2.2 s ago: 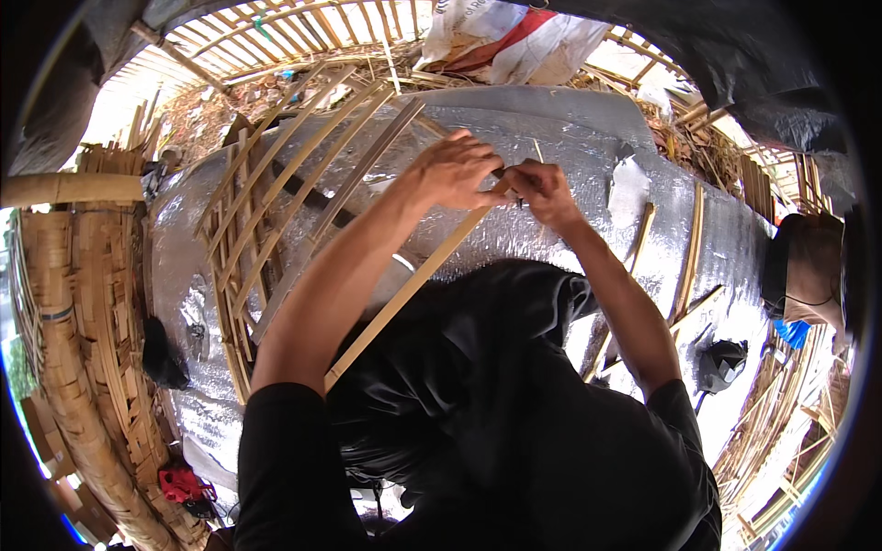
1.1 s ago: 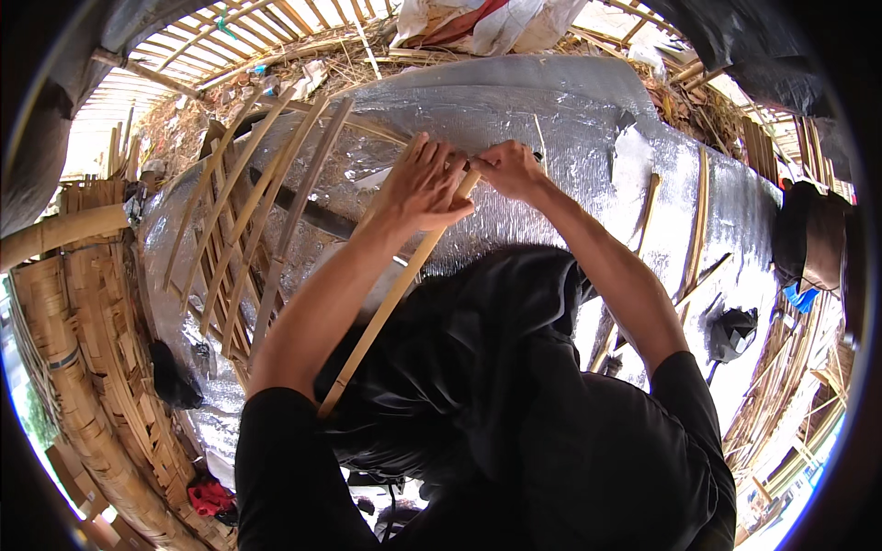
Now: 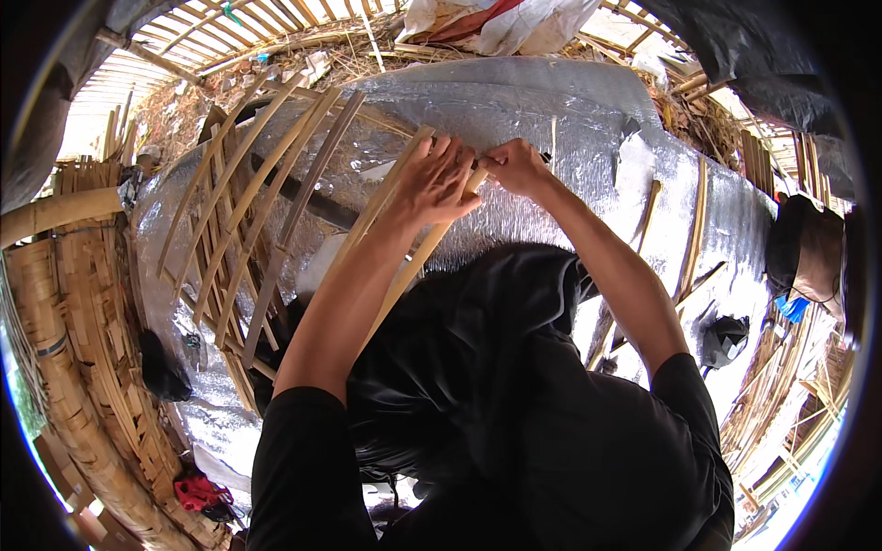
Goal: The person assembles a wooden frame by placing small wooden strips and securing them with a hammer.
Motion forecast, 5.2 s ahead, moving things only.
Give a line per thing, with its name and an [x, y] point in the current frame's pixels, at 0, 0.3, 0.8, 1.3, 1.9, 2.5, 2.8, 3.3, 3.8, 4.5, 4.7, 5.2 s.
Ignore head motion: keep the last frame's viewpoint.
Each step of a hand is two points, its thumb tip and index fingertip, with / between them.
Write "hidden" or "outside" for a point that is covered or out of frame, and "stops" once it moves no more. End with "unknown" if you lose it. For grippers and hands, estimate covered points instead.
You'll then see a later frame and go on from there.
bamboo slat frame: [296, 220] [297, 224] [297, 233] [287, 249] [267, 265] [284, 239] [295, 230] stops
long bamboo strip: [401, 281] [402, 283] [412, 280] [441, 255] [358, 386] [437, 240] [475, 177] [393, 309] [400, 301] stops
left hand: [474, 197]/[463, 157] [472, 200]/[469, 160] [483, 198]/[489, 162] [486, 181]/[483, 161] [482, 179]/[483, 153] [478, 191]/[473, 151] [480, 200]/[465, 185] [495, 201]/[485, 195] [498, 203]/[489, 189] [498, 204]/[493, 189] [497, 196]/[491, 181] [505, 186]/[501, 181]
right hand: [481, 162]/[483, 163] [483, 161]/[483, 163] [484, 162]/[491, 162] [344, 226]/[338, 218] [288, 258]/[286, 251] [394, 148]/[396, 146] [521, 176]/[516, 171] [513, 179]/[511, 171] [506, 184]/[509, 178] [508, 182]/[513, 178] [510, 183]/[512, 178] [520, 184]/[514, 178]

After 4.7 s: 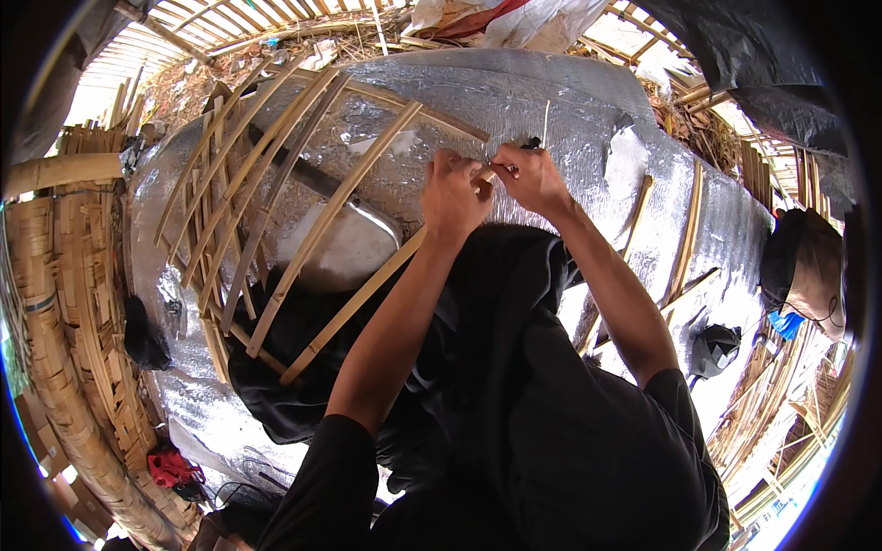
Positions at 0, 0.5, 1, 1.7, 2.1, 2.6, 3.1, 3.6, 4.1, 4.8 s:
black claw hammer: [532, 143] [532, 143] [534, 166] [534, 166] [532, 164] [534, 164] [533, 154] [532, 152] [520, 155] [510, 167]
right hand: [497, 165]/[499, 161] [507, 166]/[501, 161] [533, 184]/[547, 164] [528, 179]/[545, 167] [526, 180]/[543, 168] [530, 172]/[543, 163] [523, 168]/[529, 147] [527, 175]/[535, 147] [521, 172]/[528, 144] [514, 172]/[520, 148]

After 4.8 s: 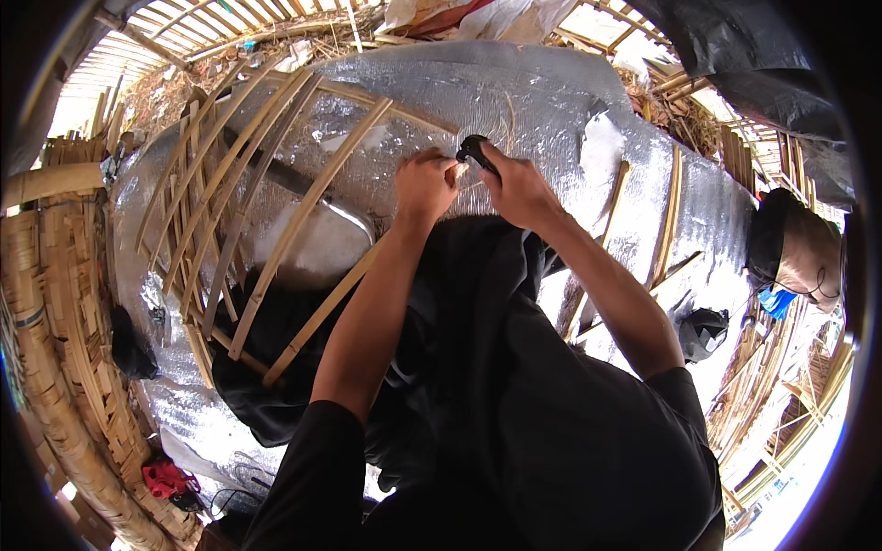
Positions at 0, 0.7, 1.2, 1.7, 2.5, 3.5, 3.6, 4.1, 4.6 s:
long bamboo strip: [354, 273] [355, 271] [355, 271] [340, 286] [355, 271] stops
black claw hammer: [481, 156] [507, 156] [538, 161] [527, 163] [543, 178] [543, 178] [543, 178] [528, 165] [510, 154]
left hand: [453, 167]/[454, 165] [463, 166]/[455, 157] [474, 151]/[469, 150] [450, 147]/[443, 147] [453, 172]/[444, 163] [459, 165]/[453, 160] stops
right hand: [486, 161]/[491, 136] [507, 178]/[514, 153] [535, 178]/[543, 154] [525, 168]/[536, 147] [471, 153]/[471, 150] [464, 153]/[465, 152] [463, 157]/[462, 153] [527, 174]/[542, 156] [505, 178]/[516, 170]

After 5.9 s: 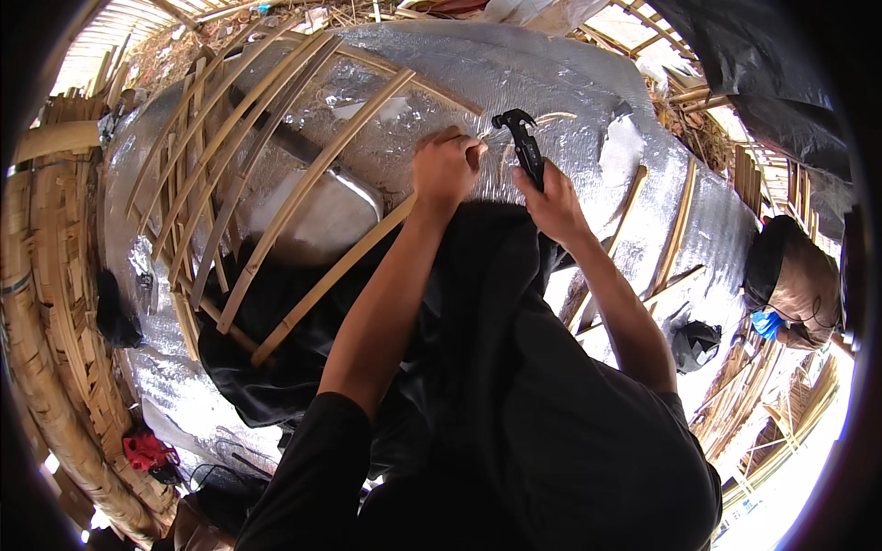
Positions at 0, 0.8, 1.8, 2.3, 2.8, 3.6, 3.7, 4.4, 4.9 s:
black claw hammer: [526, 147] [534, 125] [511, 143] [523, 144] [545, 120] [531, 118] [518, 136] [539, 111] [541, 112]
right hand: [515, 170]/[528, 174] [514, 147]/[534, 163] [511, 163]/[528, 170] [515, 162]/[534, 173] [530, 146]/[537, 156] [517, 140]/[531, 155] [517, 153]/[529, 159] [521, 139]/[533, 144] [525, 135]/[535, 140]

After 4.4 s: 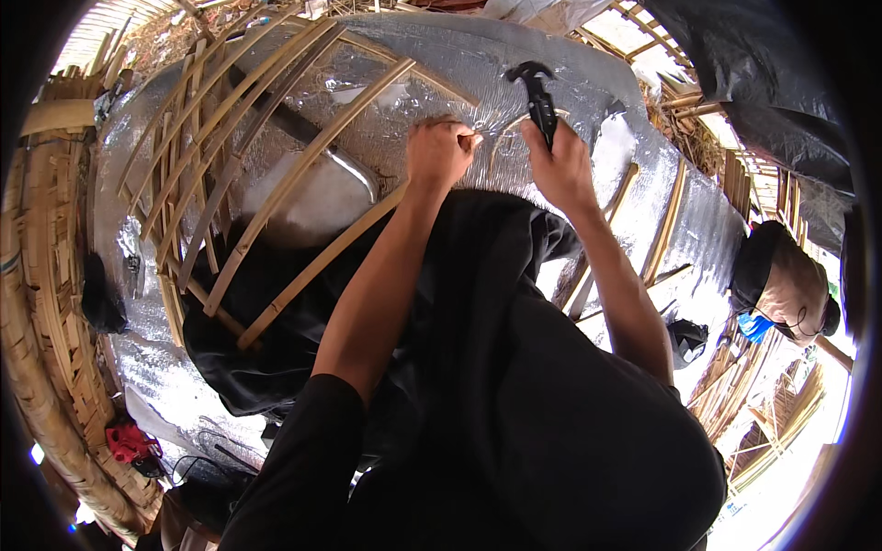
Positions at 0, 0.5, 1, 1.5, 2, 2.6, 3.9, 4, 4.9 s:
bamboo slat frame: [258, 152] [258, 152] [258, 152] [258, 152] [257, 146] [248, 149] [246, 137] [244, 140] [240, 153]
long bamboo strip: [347, 236] [348, 236] [349, 236] [352, 235] [346, 215] [343, 220] [298, 242] [295, 241] [324, 222]
black claw hammer: [540, 103] [542, 105] [535, 116] [540, 126] [538, 133] [523, 150] [521, 150] [519, 150] [502, 96]
machete with metal handle: [302, 131] [302, 131] [302, 131] [302, 131] [302, 131] [308, 126] [362, 94] stops
left hand: [476, 141]/[469, 141] [481, 138]/[470, 138] [479, 140]/[468, 139] [473, 146]/[464, 130] [458, 117]/[443, 118] [350, 170]/[360, 148] [436, 111]/[423, 116] [428, 122]/[415, 127] [429, 124]/[426, 125]
right hand: [521, 129]/[532, 137] [525, 126]/[534, 133] [515, 137]/[531, 151] [529, 148]/[544, 160] [525, 157]/[537, 169] [456, 147]/[467, 155] [526, 168]/[544, 155] [525, 171]/[542, 159] [494, 122]/[514, 138]

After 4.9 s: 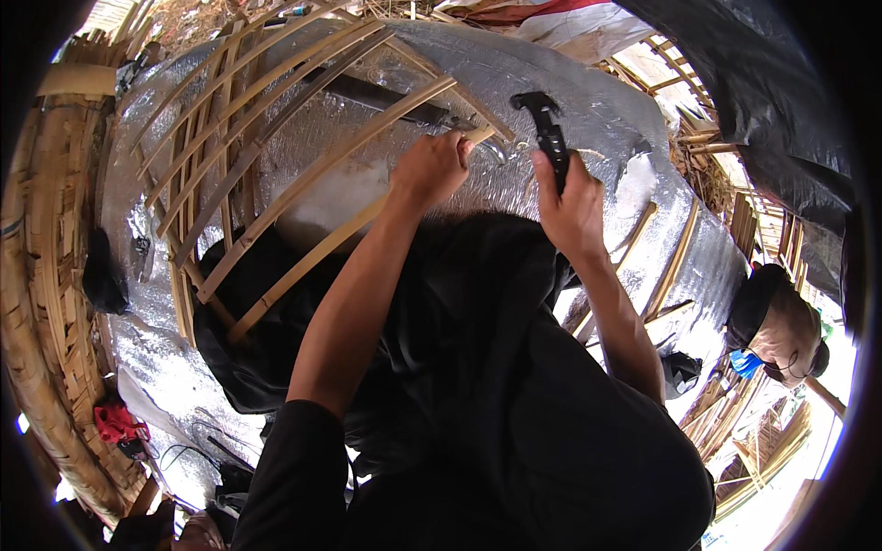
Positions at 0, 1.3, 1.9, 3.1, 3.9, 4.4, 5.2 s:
black claw hammer: [549, 132] [529, 141] [525, 155] [519, 149] [511, 150] [530, 150] [538, 146]
right hand: [536, 156]/[552, 172] [522, 164]/[540, 172] [519, 177]/[534, 186] [515, 170]/[532, 177] stops

